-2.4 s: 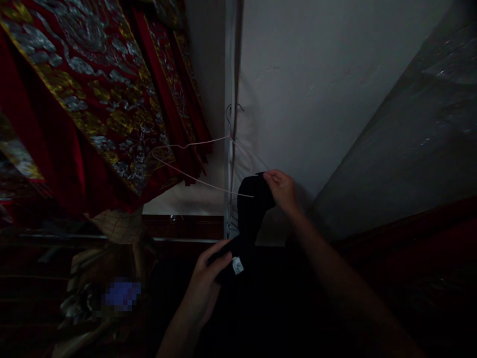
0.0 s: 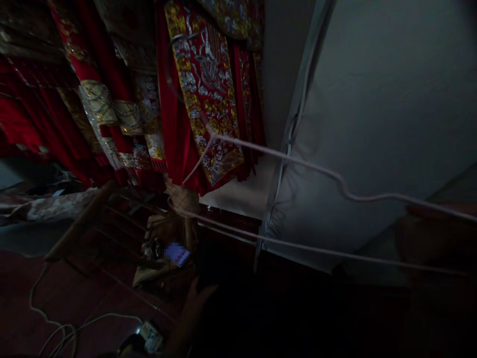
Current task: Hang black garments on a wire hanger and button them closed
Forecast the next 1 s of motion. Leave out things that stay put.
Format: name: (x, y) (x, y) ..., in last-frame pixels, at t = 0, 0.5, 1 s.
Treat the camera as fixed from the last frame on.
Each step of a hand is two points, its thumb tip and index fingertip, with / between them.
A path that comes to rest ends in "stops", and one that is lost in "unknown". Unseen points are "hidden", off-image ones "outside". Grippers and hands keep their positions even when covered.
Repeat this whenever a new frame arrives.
black dress with tag: (227, 298) (225, 304) (243, 315)
left hand: (216, 266)/(219, 258) (202, 286)/(211, 248) (231, 277)/(244, 273)

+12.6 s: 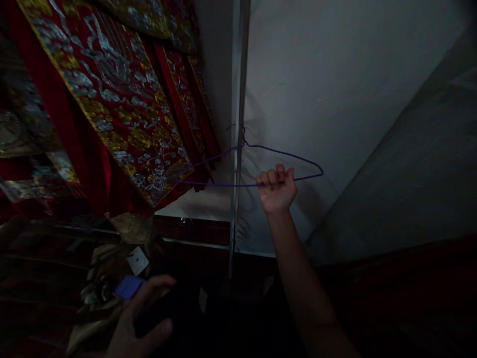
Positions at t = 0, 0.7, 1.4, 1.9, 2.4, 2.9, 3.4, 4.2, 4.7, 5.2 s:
black dress with tag: hidden (219, 254) (226, 271) (237, 273) (229, 286) (231, 263) (222, 238) (244, 227) (242, 224) (241, 221)
right hand: (291, 162)/(277, 172) (231, 240)/(234, 220) (221, 211)/(219, 224) (234, 225)/(227, 212) (257, 245)/(264, 249) (260, 214)/(264, 211) (259, 188)/(261, 194) (310, 183)/(309, 165) unknown

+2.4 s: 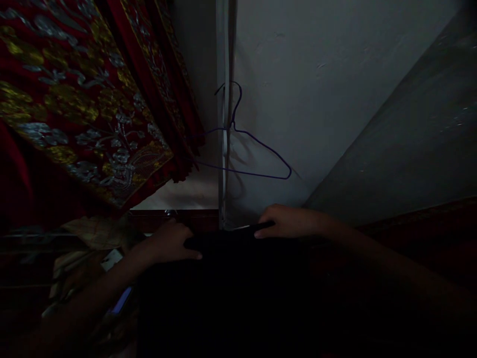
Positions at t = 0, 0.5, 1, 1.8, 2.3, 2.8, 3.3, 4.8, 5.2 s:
black dress with tag: (227, 288) (229, 264) (214, 234) (240, 220) (238, 217) (237, 213) (244, 203) (238, 219) (229, 213)
purple wire hanger: (233, 149) (233, 149) (233, 149) (233, 149) (235, 145) (237, 141) (252, 114) (224, 146) (224, 146)
left hand: (199, 255)/(192, 249) (174, 198)/(177, 195) (170, 185)/(172, 186) (200, 149)/(203, 146) unknown
right hand: (257, 238)/(263, 240) (260, 203)/(263, 198) (254, 172)/(255, 179) (312, 163)/(309, 142) unknown

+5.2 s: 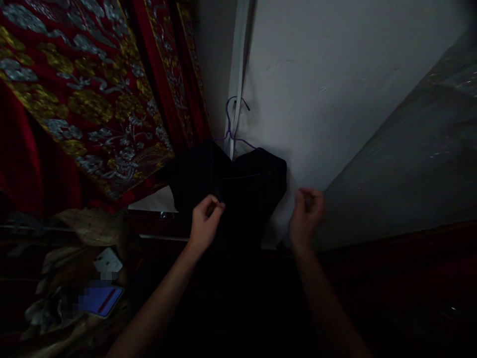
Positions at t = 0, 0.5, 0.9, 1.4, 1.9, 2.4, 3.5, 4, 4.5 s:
black dress with tag: (230, 219) (211, 209) (221, 225) (223, 226) (228, 220) (233, 223) (227, 216) (224, 205) (239, 218)
left hand: (224, 202)/(219, 210) (210, 222)/(211, 226) (218, 259)/(220, 256) (218, 258)/(222, 259) (231, 262)/(233, 264) (236, 192)/(240, 179) (238, 172)/(241, 173) (162, 126)/(166, 136) (201, 212)/(199, 219)
right hand: (292, 192)/(292, 193) (219, 233)/(218, 253) (219, 245)/(225, 269) (222, 249)/(218, 258) (242, 179)/(238, 186) (245, 168)/(240, 179) (243, 174)/(237, 185) (234, 200)/(232, 211) (223, 246)/(224, 259)

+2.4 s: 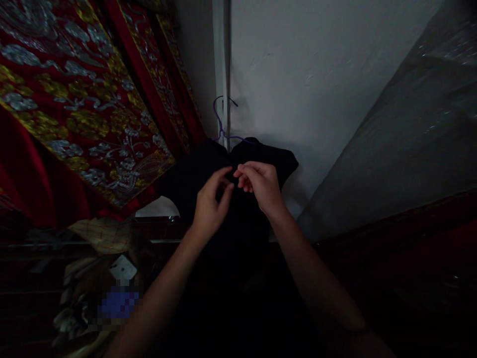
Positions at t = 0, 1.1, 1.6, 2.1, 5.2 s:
black dress with tag: (233, 219) (226, 213) (224, 203) (241, 214) (226, 209)
left hand: (233, 189)/(235, 177) (232, 170)/(234, 171) (155, 136)/(160, 144) (203, 213)/(203, 220) (178, 153)/(175, 160)
right hand: (237, 165)/(234, 177) (236, 171)/(233, 183) (233, 197)/(232, 208) (227, 242)/(230, 255) (296, 158)/(275, 161)

